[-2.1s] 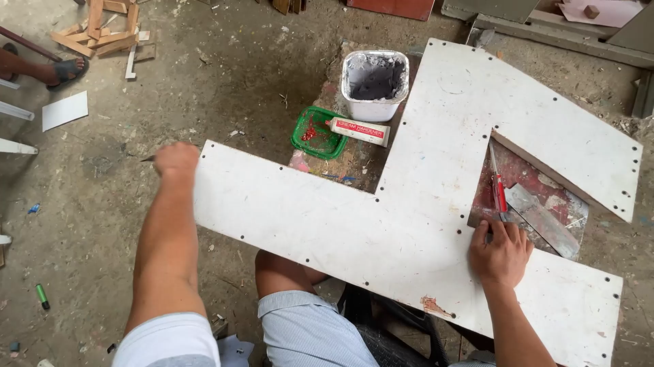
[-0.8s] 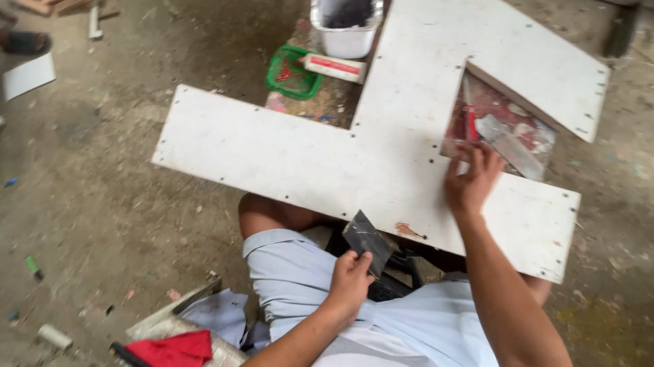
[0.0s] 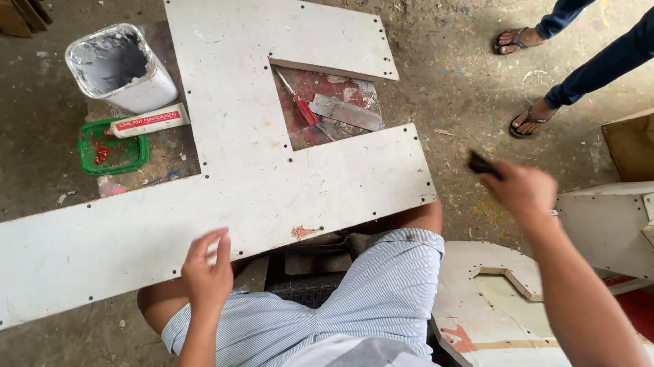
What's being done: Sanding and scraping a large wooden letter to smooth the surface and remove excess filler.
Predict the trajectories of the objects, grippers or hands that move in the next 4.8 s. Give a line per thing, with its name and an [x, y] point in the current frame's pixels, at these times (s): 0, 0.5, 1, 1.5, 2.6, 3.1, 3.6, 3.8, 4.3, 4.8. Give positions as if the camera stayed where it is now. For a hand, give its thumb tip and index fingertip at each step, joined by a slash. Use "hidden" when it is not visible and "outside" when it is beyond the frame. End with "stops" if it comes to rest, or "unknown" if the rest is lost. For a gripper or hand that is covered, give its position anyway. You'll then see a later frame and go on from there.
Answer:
black folded sandpaper: [483, 165] [412, 123] [414, 209] [322, 143] [280, 49] [267, 45] [300, 50] [381, 63] [323, 57] [296, 52]
left hand: [225, 238]/[226, 231] [272, 188]/[260, 175] [275, 189]/[261, 175] [274, 186]/[259, 172] stops
right hand: [481, 175]/[494, 180] [415, 142]/[413, 126] [422, 216]/[420, 204] [342, 147]/[319, 141] [273, 57]/[280, 25] [261, 51]/[268, 24] [296, 61]/[298, 30] [379, 75]/[379, 45] [320, 78]/[306, 49] [302, 74]/[284, 58]

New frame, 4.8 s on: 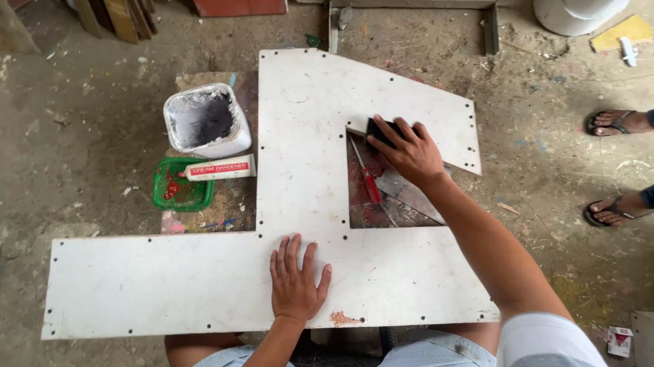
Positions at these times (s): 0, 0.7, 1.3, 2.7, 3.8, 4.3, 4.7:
black folded sandpaper: [382, 131] [502, 129] [293, 43] [387, 155] [537, 186] [415, 199] [417, 199]
left hand: [327, 267]/[313, 245] [317, 243]/[310, 224] [314, 241]/[305, 222] [318, 243]/[313, 225] stops
right hand: [382, 153]/[368, 137] [505, 137]/[493, 115] [308, 52]/[287, 36] [391, 165]/[386, 147] [525, 192]/[556, 186] [411, 186]/[422, 175] [415, 140]/[415, 139]

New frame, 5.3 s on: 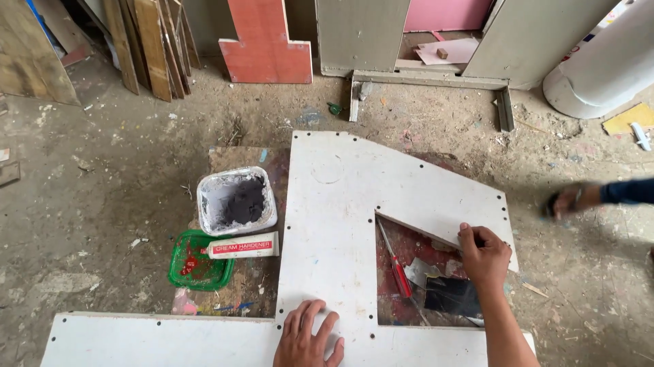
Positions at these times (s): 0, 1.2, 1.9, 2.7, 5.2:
black folded sandpaper: [452, 296] [465, 276] [402, 265] stops
long metal scraper with hook: [419, 272] [419, 272] [419, 272] [419, 272] [493, 325]
left hand: [339, 338]/[334, 319] [340, 342]/[335, 321] [340, 343]/[335, 321] [340, 345]/[335, 321] [297, 350]/[287, 334]
right hand: [464, 227]/[461, 240] [477, 301]/[484, 288] [435, 305]/[448, 275] [422, 335]/[467, 275] outside/[539, 352]

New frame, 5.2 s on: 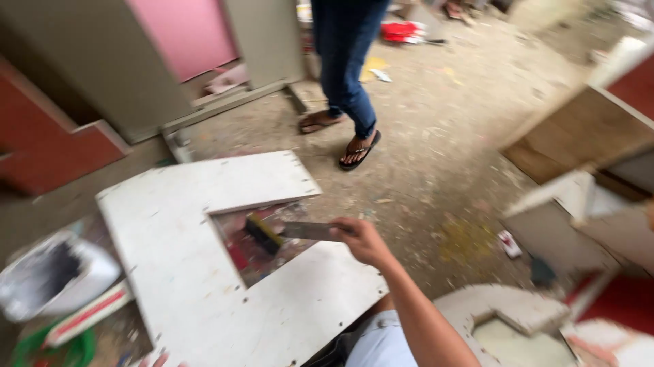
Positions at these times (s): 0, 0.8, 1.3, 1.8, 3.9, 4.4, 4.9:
long metal scraper with hook: [310, 231] [234, 349] outside [211, 360] outside outside outside
wide rectangular metal scraper: hidden [260, 242] hidden hidden hidden hidden outside
left hand: [185, 359]/[169, 354] [234, 356]/[246, 352] outside [213, 363]/outside outside outside outside
right hand: [331, 231]/[327, 225] [262, 359]/[259, 348] unknown

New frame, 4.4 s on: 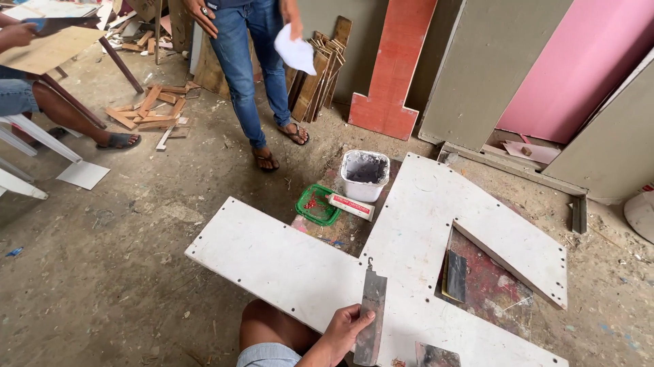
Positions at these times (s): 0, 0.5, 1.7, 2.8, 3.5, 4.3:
long metal scraper with hook: [370, 316] [374, 316] [391, 361] outside [439, 365] [424, 358]
wide rectangular metal scraper: hidden outside [436, 366] [396, 345] outside [427, 363]
left hand: [374, 312]/[370, 323] [376, 314]/[377, 319] [393, 361]/[394, 365] [381, 357]/[372, 335] outside/[421, 355] outside/[443, 351]

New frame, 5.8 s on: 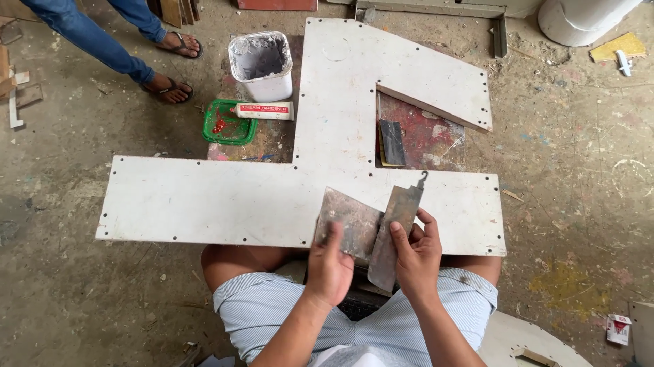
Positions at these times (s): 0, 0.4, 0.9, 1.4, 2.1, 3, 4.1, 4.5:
long metal scraper with hook: [394, 236] [396, 229] [397, 227] [390, 228] [391, 245] [410, 225] [367, 294] [406, 283]
wide rectangular metal scraper: [347, 224] [361, 241] [364, 245] [361, 248] [318, 219] [324, 247] [329, 239] [347, 182]
left hand: [338, 228]/[349, 218] [376, 248]/[377, 222] [381, 257]/[384, 236] [378, 261]/[379, 264] [315, 234]/[326, 234] [341, 253]/[336, 249] [339, 246]/[329, 242] [331, 196]/[336, 189]
right hand: [396, 226]/[410, 209] [394, 224]/[411, 207] [392, 228]/[416, 208] [384, 233]/[408, 210] [396, 241]/[406, 220] [426, 223]/[437, 213] [356, 267]/[363, 277] [393, 252]/[391, 272]

